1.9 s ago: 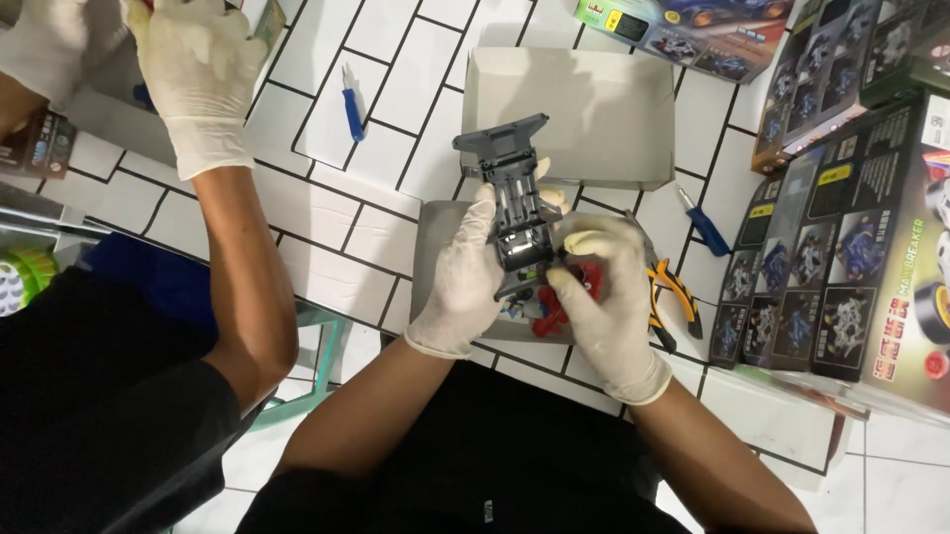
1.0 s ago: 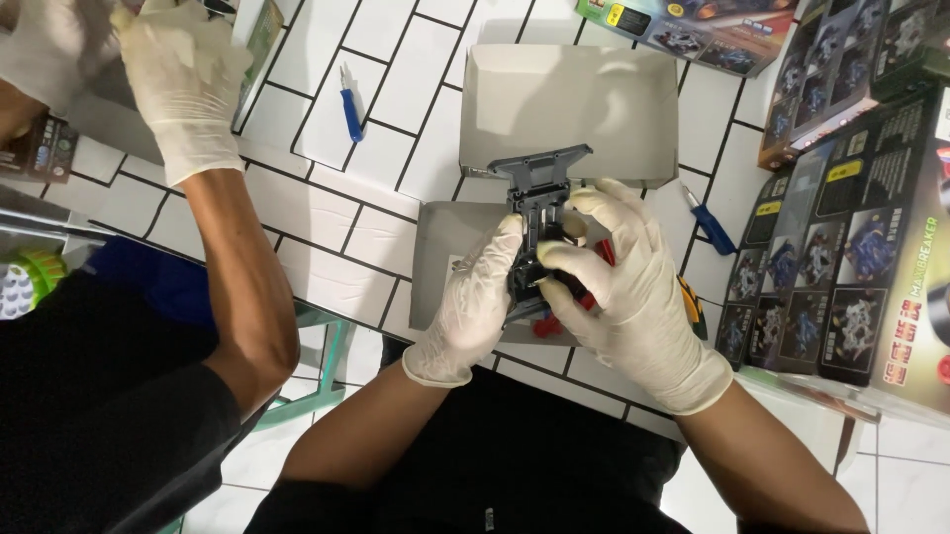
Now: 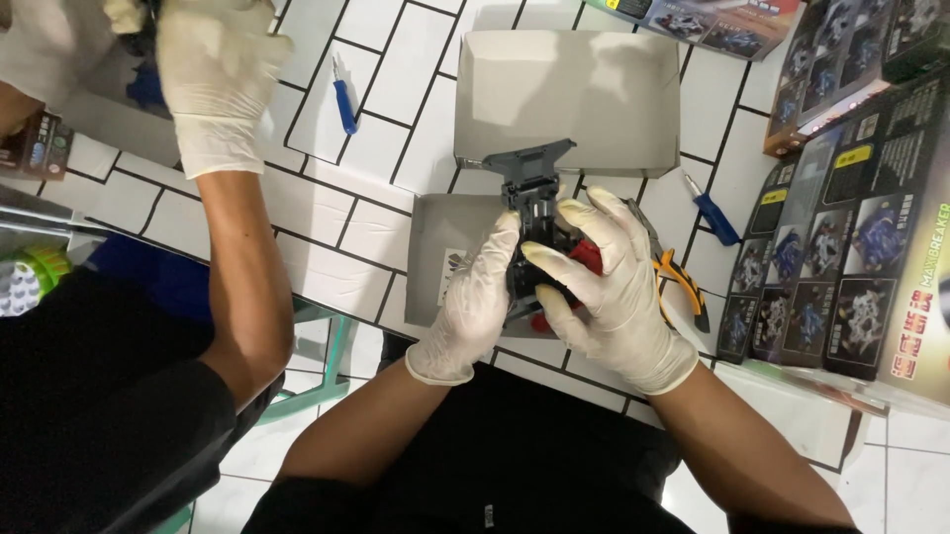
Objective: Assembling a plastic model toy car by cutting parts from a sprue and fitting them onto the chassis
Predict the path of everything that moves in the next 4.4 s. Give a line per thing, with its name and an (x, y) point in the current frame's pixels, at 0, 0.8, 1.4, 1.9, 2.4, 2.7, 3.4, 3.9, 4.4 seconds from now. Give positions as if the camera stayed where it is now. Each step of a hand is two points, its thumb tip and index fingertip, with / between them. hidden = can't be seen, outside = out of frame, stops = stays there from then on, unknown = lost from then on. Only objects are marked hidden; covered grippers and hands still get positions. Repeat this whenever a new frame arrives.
dark grey toy car chassis: (533, 225) (544, 233) (544, 235) (542, 242) (538, 246) (450, 215) (505, 205) (494, 261) (500, 254)
left hand: (508, 229)/(532, 205) (522, 269)/(527, 239) (522, 269)/(528, 238) (533, 259)/(529, 220) (559, 227)/(547, 219) (442, 210)/(470, 194) (483, 216)/(482, 192) (451, 257)/(442, 205) (460, 258)/(438, 198)
right hand: (547, 276)/(533, 249) (539, 259)/(541, 256) (541, 259)/(541, 253) (531, 267)/(536, 265) (530, 283)/(540, 282) (542, 259)/(546, 260) (528, 271)/(547, 186) (541, 308)/(528, 231) (593, 310)/(617, 254)

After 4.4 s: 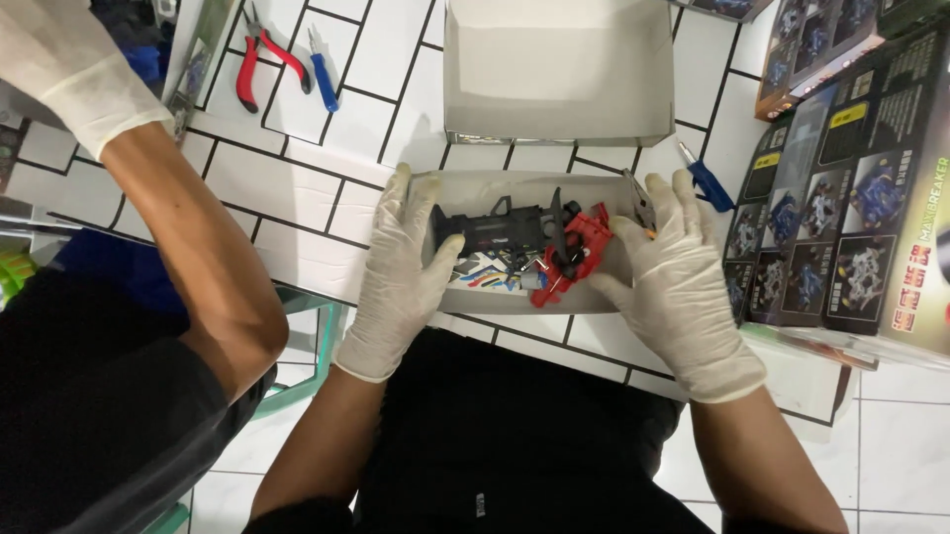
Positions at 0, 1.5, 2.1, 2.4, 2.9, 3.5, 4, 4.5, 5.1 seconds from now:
Mars Adventurer box lid: (558, 67) (549, 56) (515, 172) (523, 214) (530, 241) (541, 241) (539, 244) (538, 243) (506, 228)
grey cardboard box tray: (527, 242) (523, 274) (523, 274) (523, 274) hidden hidden hidden hidden hidden
left hand: (460, 237)/(435, 176) (322, 76)/(336, 70) (370, 184)/(393, 129) (388, 238)/(405, 192) (413, 278)/(403, 223) (455, 294)/(411, 230) (468, 295)/(415, 231) (463, 284)/(413, 217) (428, 262)/(379, 204)
right hand: (595, 284)/(618, 226) (712, 113)/(732, 86) (662, 174)/(647, 125) (678, 217)/(666, 160) (660, 261)/(656, 197) (652, 277)/(667, 218) (650, 294)/(650, 222) (614, 218)/(645, 160) (601, 173)/(611, 141)

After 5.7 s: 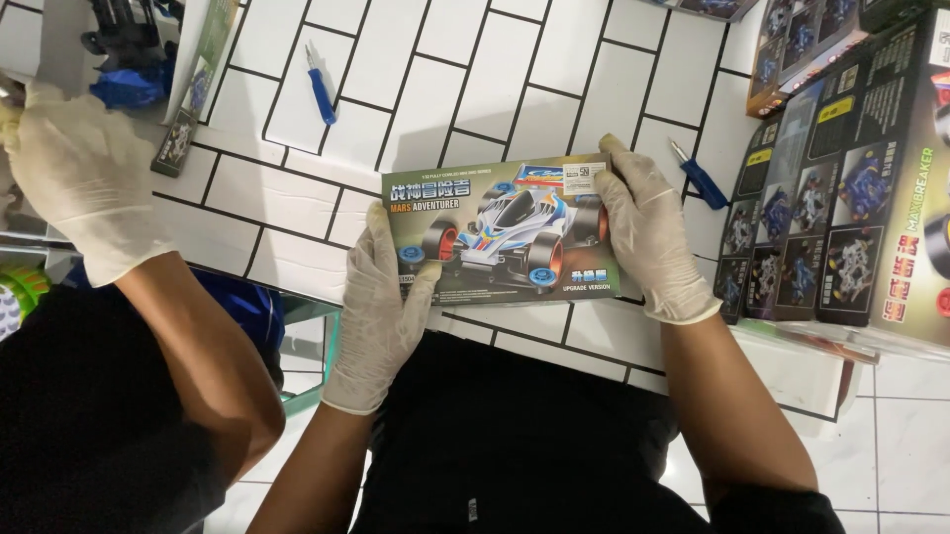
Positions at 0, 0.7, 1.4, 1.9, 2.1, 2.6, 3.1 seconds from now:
Mars Adventurer box lid: (502, 228) (501, 226) (497, 234) (500, 237) (507, 225) (719, 223) outside
left hand: (438, 267)/(376, 207) (443, 268)/(378, 208) (463, 268)/(395, 198) (416, 258)/(404, 229) (400, 248)/(406, 221) (539, 96)/(553, 129) outside
right hand: (600, 177)/(603, 144) (590, 268)/(612, 208) (592, 259)/(607, 199) (571, 278)/(591, 239) (620, 282)/(622, 238) outside/(943, 256) outside

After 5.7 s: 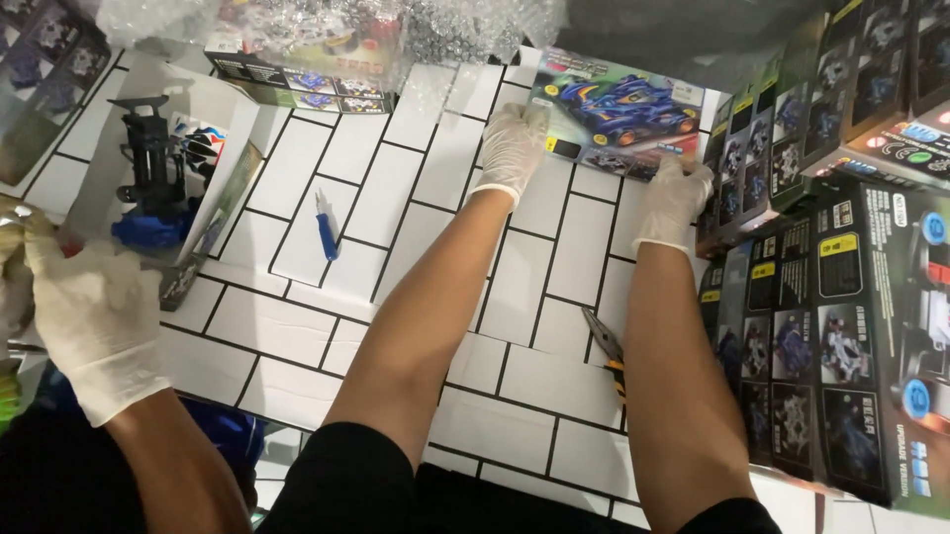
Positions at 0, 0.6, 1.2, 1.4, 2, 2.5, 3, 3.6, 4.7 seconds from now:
Storm Cruiser box lid: (616, 113) (532, 218) (483, 332) (485, 331) (477, 328) (475, 326) (475, 337) (482, 333) (496, 215)
left hand: (541, 102)/(532, 124) (460, 245)/(433, 234) (402, 343)/(389, 320) (413, 341)/(393, 321) (411, 341)/(386, 322) (404, 342)/(383, 320) (396, 349)/(386, 330) (388, 338)/(375, 306) (425, 250)/(400, 223)
right hand: (670, 155)/(681, 161) (617, 241)/(631, 221) (573, 316)/(573, 310) (569, 320)/(574, 311) (562, 323)/(572, 308) (556, 327)/(566, 310) (568, 328)/(569, 323) (579, 319)/(571, 317) (574, 271)/(598, 233)

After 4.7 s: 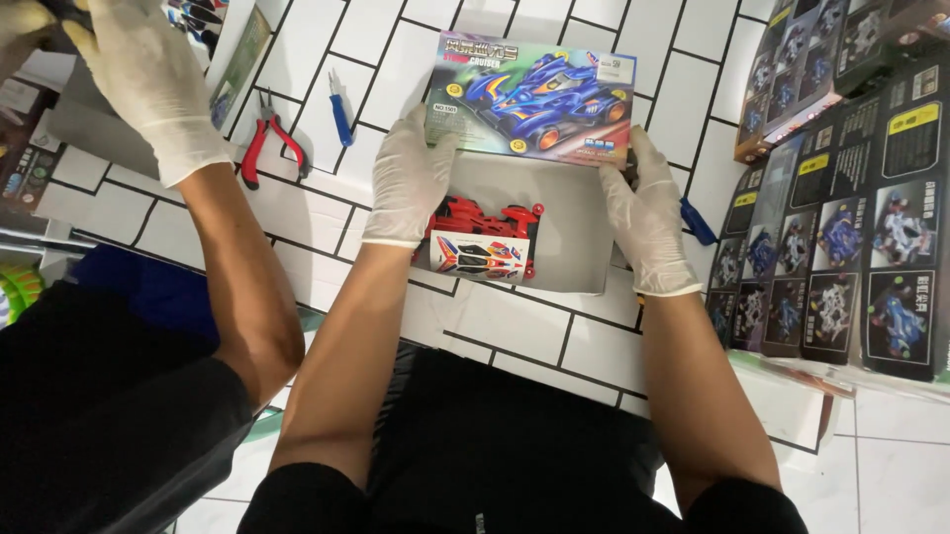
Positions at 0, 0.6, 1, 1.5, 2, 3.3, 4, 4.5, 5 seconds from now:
colourful sticker sheet: (479, 255) (489, 260) (562, 178) (539, 186) (524, 183) (504, 153) stops
red and black toy car: (482, 225) (482, 225) (482, 225) (490, 237) (487, 235) (500, 188) (503, 212) (507, 213) (477, 209)
left hand: (452, 137)/(426, 108) (480, 260)/(474, 228) (489, 268)/(477, 194) (485, 266)/(488, 210) (481, 262)/(485, 221) (523, 223)/(504, 216) (526, 233)/(503, 170) (534, 216)/(522, 189) (506, 223)/(495, 197)
right hand: (607, 166)/(638, 126) (517, 263)/(528, 246) (592, 183)/(600, 176) (577, 191)/(582, 181) (567, 224)/(567, 188) (547, 221)/(563, 214) (551, 209)/(555, 218) (550, 208)/(556, 208) (545, 217)/(552, 212)

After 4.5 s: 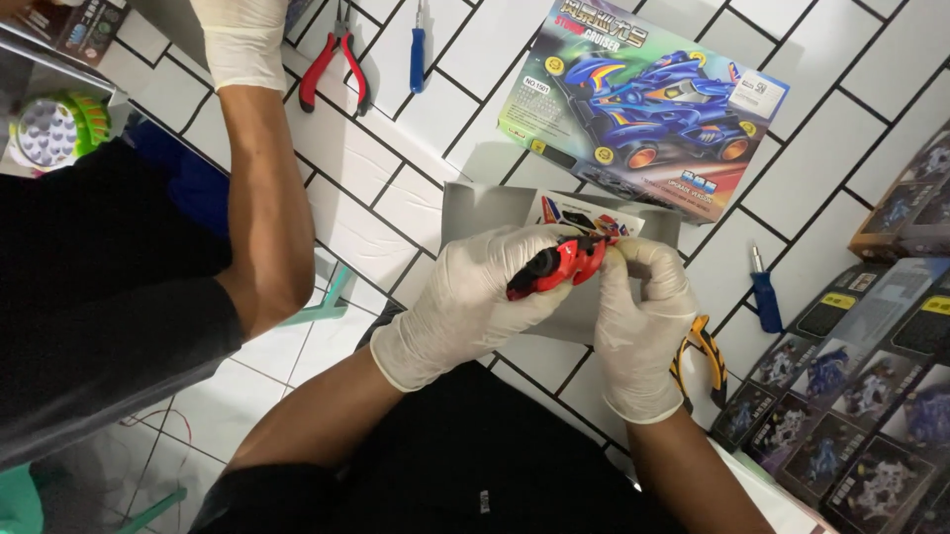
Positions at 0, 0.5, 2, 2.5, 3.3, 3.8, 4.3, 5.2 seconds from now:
red and black toy car: (555, 267) (520, 270) (476, 314) (491, 343) (480, 342) (486, 345) (490, 347) (496, 284)
left hand: (586, 270)/(583, 241) (552, 265)/(551, 232) (514, 293)/(519, 276) (539, 327)/(545, 299) (534, 329)/(539, 305) (534, 336)/(531, 318) (533, 342)/(530, 322) (521, 258)/(514, 242)
right hand: (610, 244)/(616, 248) (601, 254)/(610, 254) (573, 282)/(563, 273) (535, 286)/(543, 276) (563, 285)/(558, 279) (538, 290)/(543, 270) (546, 284)/(545, 274) (552, 297)/(563, 266)

